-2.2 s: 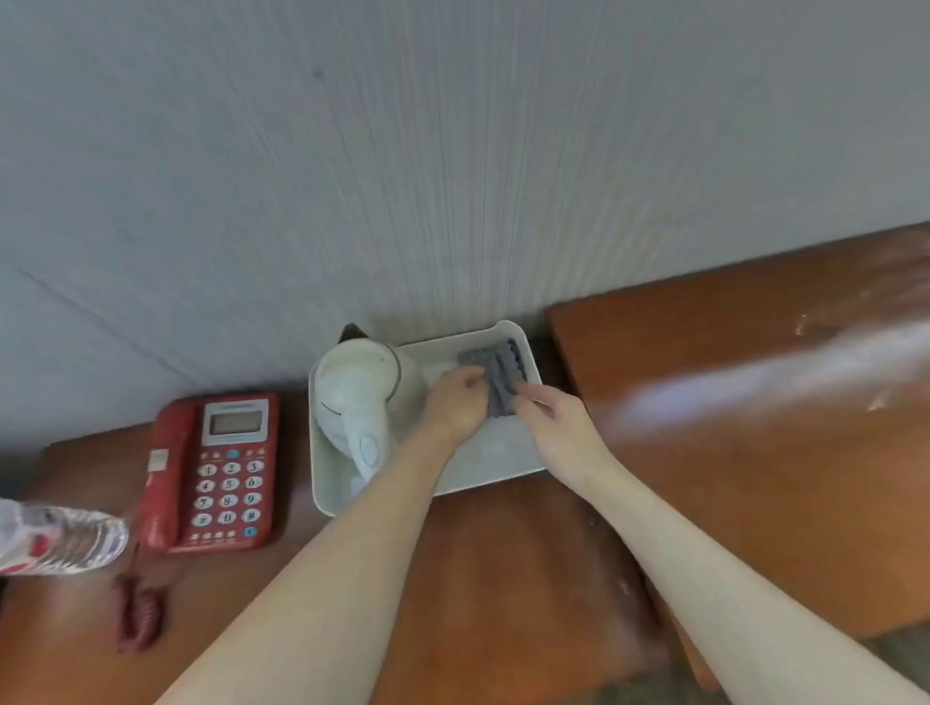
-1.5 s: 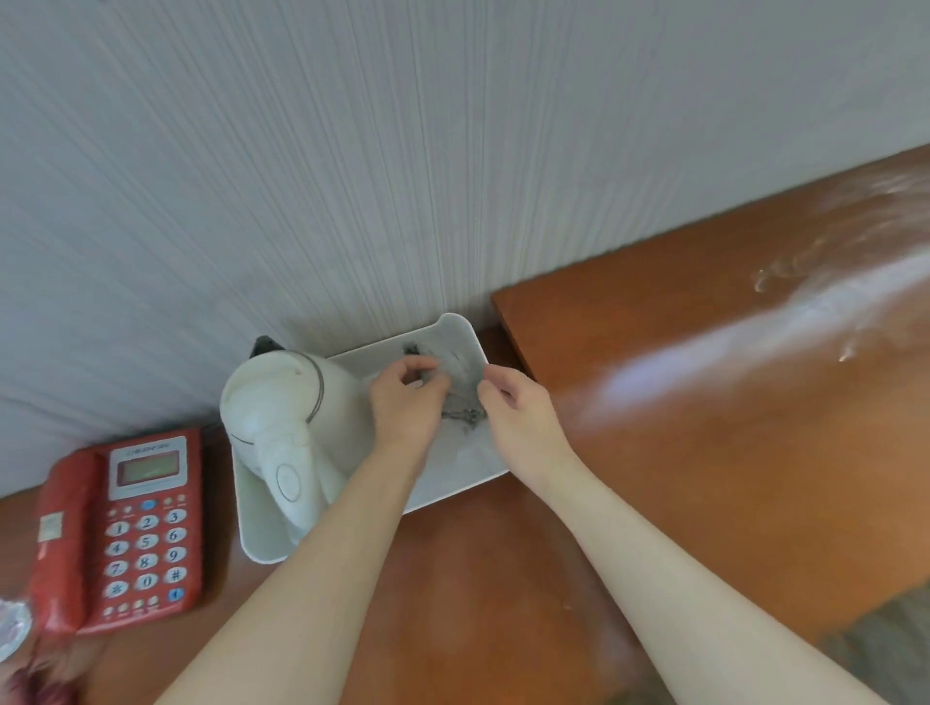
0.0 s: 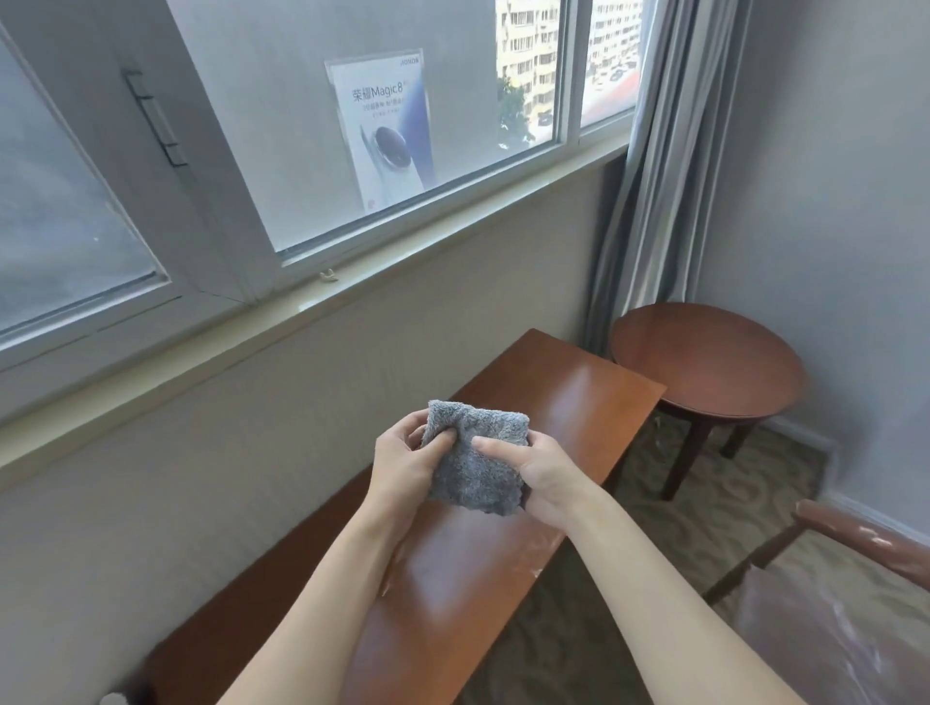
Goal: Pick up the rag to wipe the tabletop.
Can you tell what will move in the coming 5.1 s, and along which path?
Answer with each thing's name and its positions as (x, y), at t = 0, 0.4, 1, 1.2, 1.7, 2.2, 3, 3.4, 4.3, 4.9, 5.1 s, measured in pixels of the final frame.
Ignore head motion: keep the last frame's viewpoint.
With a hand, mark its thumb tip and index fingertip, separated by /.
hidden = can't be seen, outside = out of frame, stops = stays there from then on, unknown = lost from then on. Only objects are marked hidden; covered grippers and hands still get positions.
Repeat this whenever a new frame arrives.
gray rag: (477, 456) (502, 394) (511, 376) (502, 394) (459, 404) (498, 396) (524, 414) (507, 422) (560, 416) (579, 438) (572, 430)
left hand: (454, 434)/(455, 420) (464, 394)/(462, 384) (449, 434)/(442, 414) (448, 439)/(439, 420) (440, 433)/(430, 419) (443, 435)/(433, 421) (445, 438)/(436, 424) (447, 441)/(439, 426) stops
right hand: (476, 445)/(475, 437) (495, 389)/(501, 384) (517, 383)/(512, 373) (503, 408)/(498, 388) (443, 414)/(443, 400) (489, 409)/(484, 392) (513, 426)/(512, 406) (492, 438)/(492, 415) (544, 425)/(547, 405) (566, 445)/(567, 428) (555, 436)/(556, 422)

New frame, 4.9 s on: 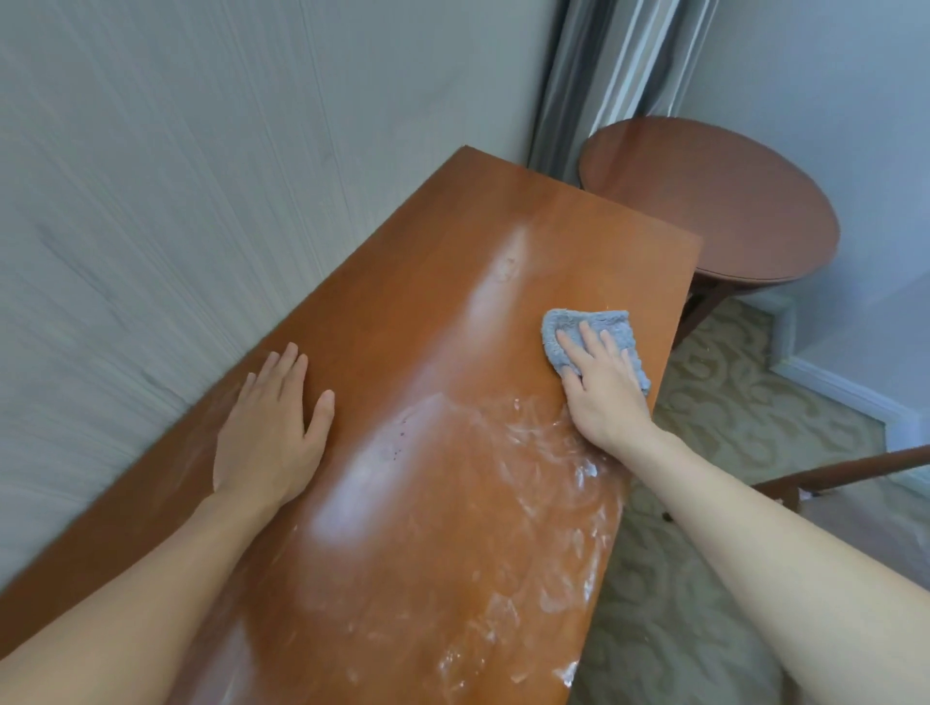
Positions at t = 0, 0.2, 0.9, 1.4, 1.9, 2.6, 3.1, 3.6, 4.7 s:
gray rag: (593, 347) (578, 333) (626, 332) (478, 398) (286, 451) (210, 436) (242, 411) (390, 388) (586, 422)
left hand: (327, 389)/(298, 355) (330, 386)/(298, 352) (333, 385)/(301, 354) (305, 401)/(294, 364) (217, 522)/(205, 459) (178, 515)/(160, 455) (182, 513)/(158, 456) (205, 518)/(206, 466) (221, 518)/(211, 467)
right hand: (571, 363)/(565, 328) (546, 349)/(542, 318) (596, 343)/(605, 308) (450, 420)/(447, 372) (261, 501)/(259, 445) (206, 495)/(171, 441) (229, 457)/(204, 404) (367, 415)/(368, 369) (553, 442)/(563, 393)

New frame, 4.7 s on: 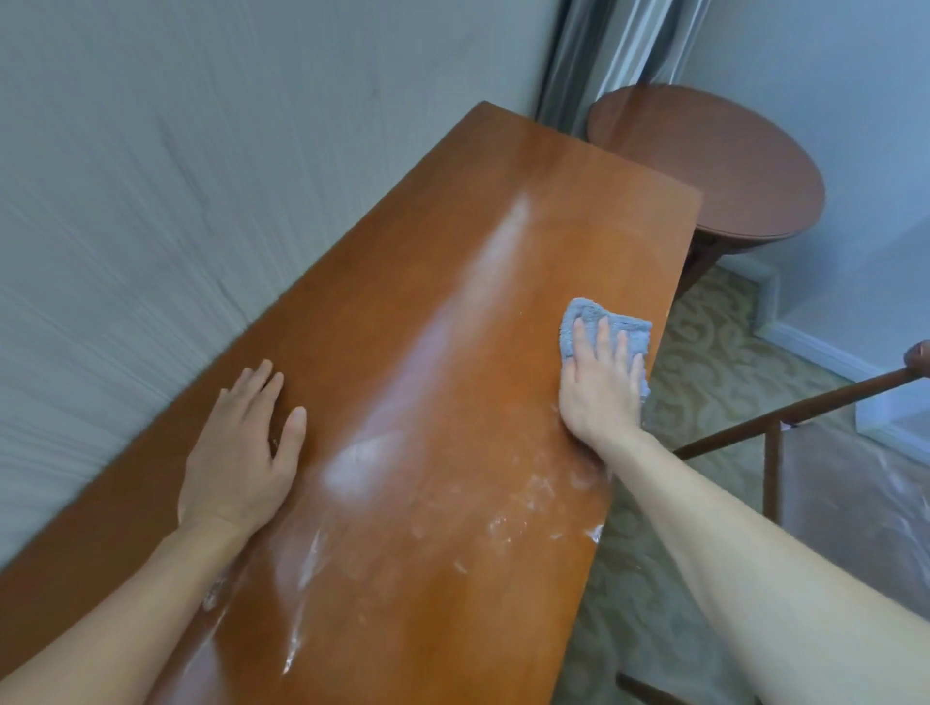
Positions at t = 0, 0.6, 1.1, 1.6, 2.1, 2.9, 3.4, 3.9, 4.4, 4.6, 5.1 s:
gray rag: (606, 342) (505, 370) (513, 412) (242, 418) (433, 376) (457, 414) (519, 422) (258, 509) (530, 474) (598, 458) (325, 563)
left hand: (299, 407)/(278, 374) (294, 413)/(278, 376) (292, 413)/(274, 374) (178, 492)/(175, 439) (172, 491)/(167, 441) (195, 493)/(179, 446) (190, 487)/(176, 444) (176, 494)/(180, 447) (281, 514)/(261, 449) (299, 533)/(286, 462) (285, 523)/(291, 465)
right hand: (577, 359)/(585, 319) (484, 401)/(483, 353) (486, 440)/(488, 387) (216, 472)/(206, 415) (412, 401)/(407, 355) (433, 452)/(429, 401) (487, 452)/(492, 395) (227, 573)/(220, 500) (502, 508)/(507, 448) (567, 489)/(577, 434) (276, 644)/(289, 541)

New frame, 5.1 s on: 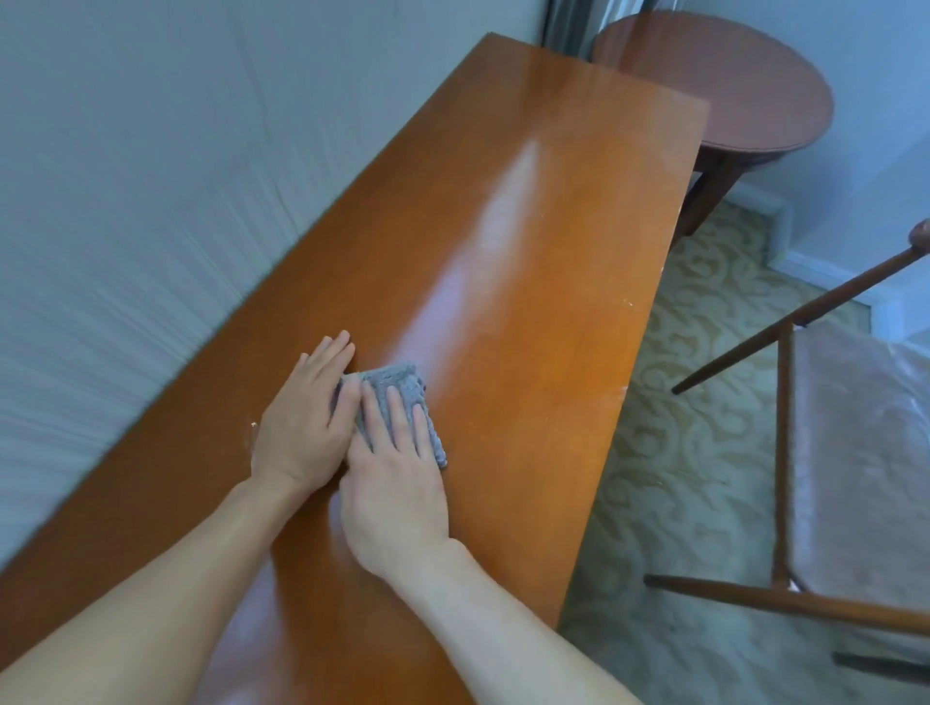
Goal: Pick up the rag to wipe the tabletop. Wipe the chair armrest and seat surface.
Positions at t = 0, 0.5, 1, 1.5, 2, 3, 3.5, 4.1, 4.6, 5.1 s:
gray rag: (392, 410) (619, 295) (543, 372) (291, 398) (384, 428) (561, 390) (334, 484) (710, 437) outside outside
left hand: (357, 376)/(352, 344) (366, 376)/(351, 340) (366, 377)/(350, 338) (209, 457)/(205, 411) (216, 458)/(219, 419) (222, 456)/(222, 418) (226, 457)/(223, 422) (711, 369)/(693, 375) outside outside
right hand: (361, 466)/(360, 396) (603, 318)/(601, 281) (511, 402)/(519, 347) (262, 446)/(251, 388) (372, 475)/(360, 417) (537, 420)/(539, 368) (336, 543)/(294, 484) (783, 410)/(668, 393) outside outside

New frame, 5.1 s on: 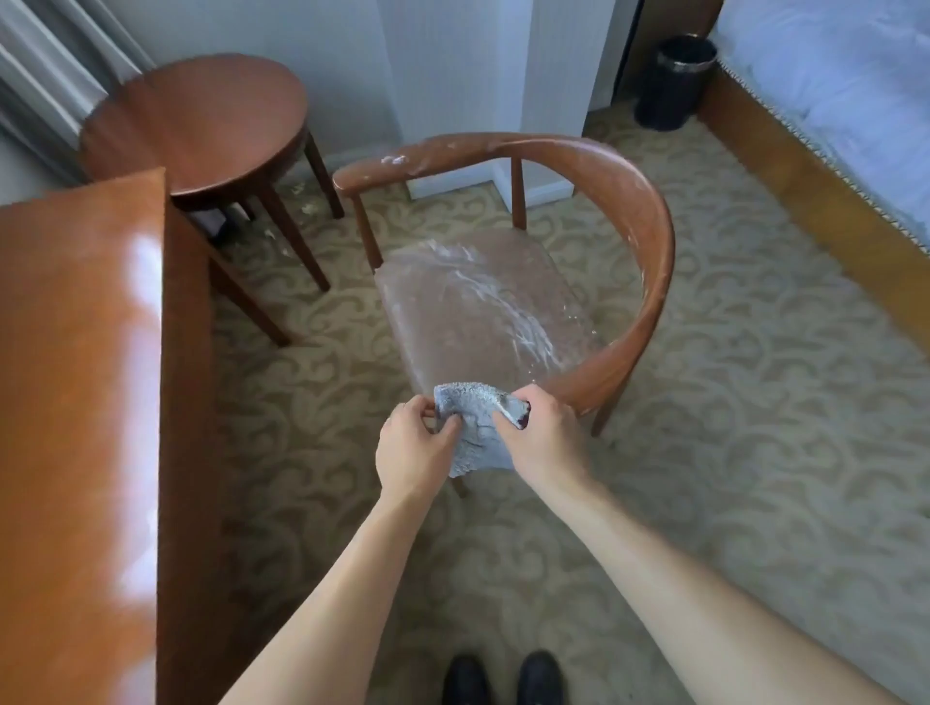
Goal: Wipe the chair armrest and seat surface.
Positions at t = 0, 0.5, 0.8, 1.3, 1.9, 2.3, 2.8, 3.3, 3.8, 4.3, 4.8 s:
gray rag: (477, 423) (506, 420) (576, 389) (595, 372) (642, 338) (647, 331) (660, 282) (634, 333) (662, 240) (655, 266) (656, 259)
left hand: (454, 415)/(446, 413) (437, 407)/(455, 405) (455, 390)/(459, 420) (451, 392)/(459, 414) (586, 346)/(588, 358) (576, 349)/(576, 372) (583, 340)/(574, 373) (575, 347)/(574, 366) (579, 346)/(567, 375) (610, 314)/(607, 329) (601, 308)/(603, 336)
right hand: (499, 411)/(509, 410) (481, 431)/(482, 396) (543, 394)/(546, 372) (568, 378)/(563, 366) (600, 363)/(593, 350) (607, 349)/(597, 351) (643, 300)/(635, 306) (598, 360)/(592, 347) (642, 286)/(637, 283) (643, 303)/(642, 312) (627, 297)/(627, 307)

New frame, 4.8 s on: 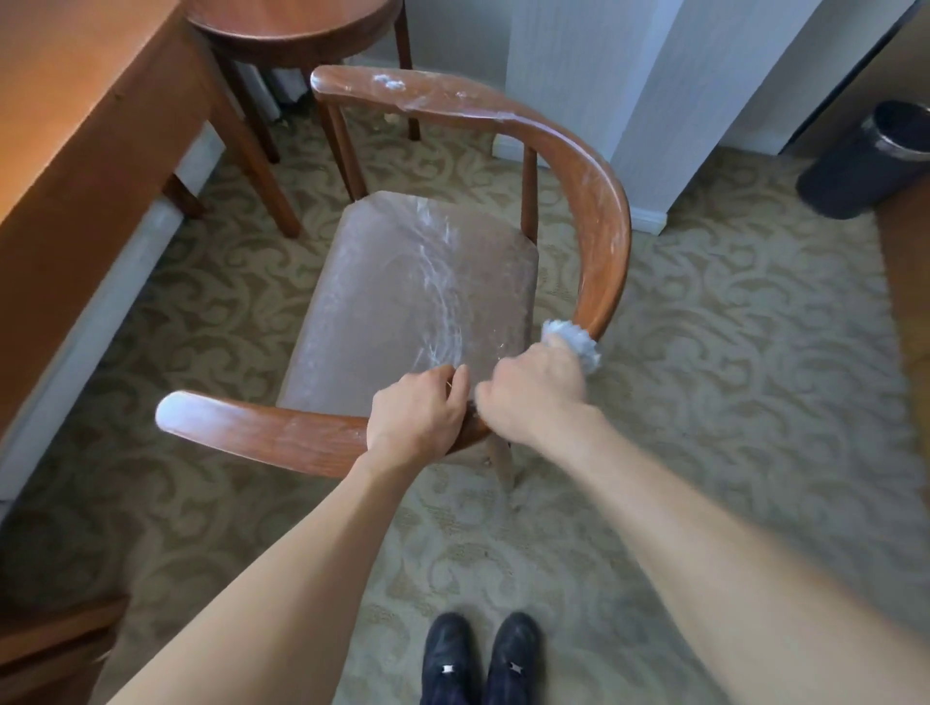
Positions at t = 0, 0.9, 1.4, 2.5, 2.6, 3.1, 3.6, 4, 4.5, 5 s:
gray rag: (564, 349) (486, 400) (399, 430) (601, 254) (598, 235) (602, 295) (604, 251) (600, 271) (594, 219) (586, 276)
left hand: (458, 369)/(448, 401) (306, 326)/(340, 343) (369, 349)/(379, 370) (531, 315)/(526, 346) (531, 316)/(529, 346) (522, 326)/(525, 350) (525, 320)/(526, 340) (518, 324)/(522, 334) stops
right hand: (490, 373)/(503, 385) (454, 418)/(462, 420) (362, 439)/(376, 419) (594, 264)/(594, 292) (585, 249)/(588, 272) (570, 349)/(565, 358) (567, 293)/(567, 305) (553, 304)/(567, 323) (576, 262)/(576, 275) (556, 314)/(558, 325)

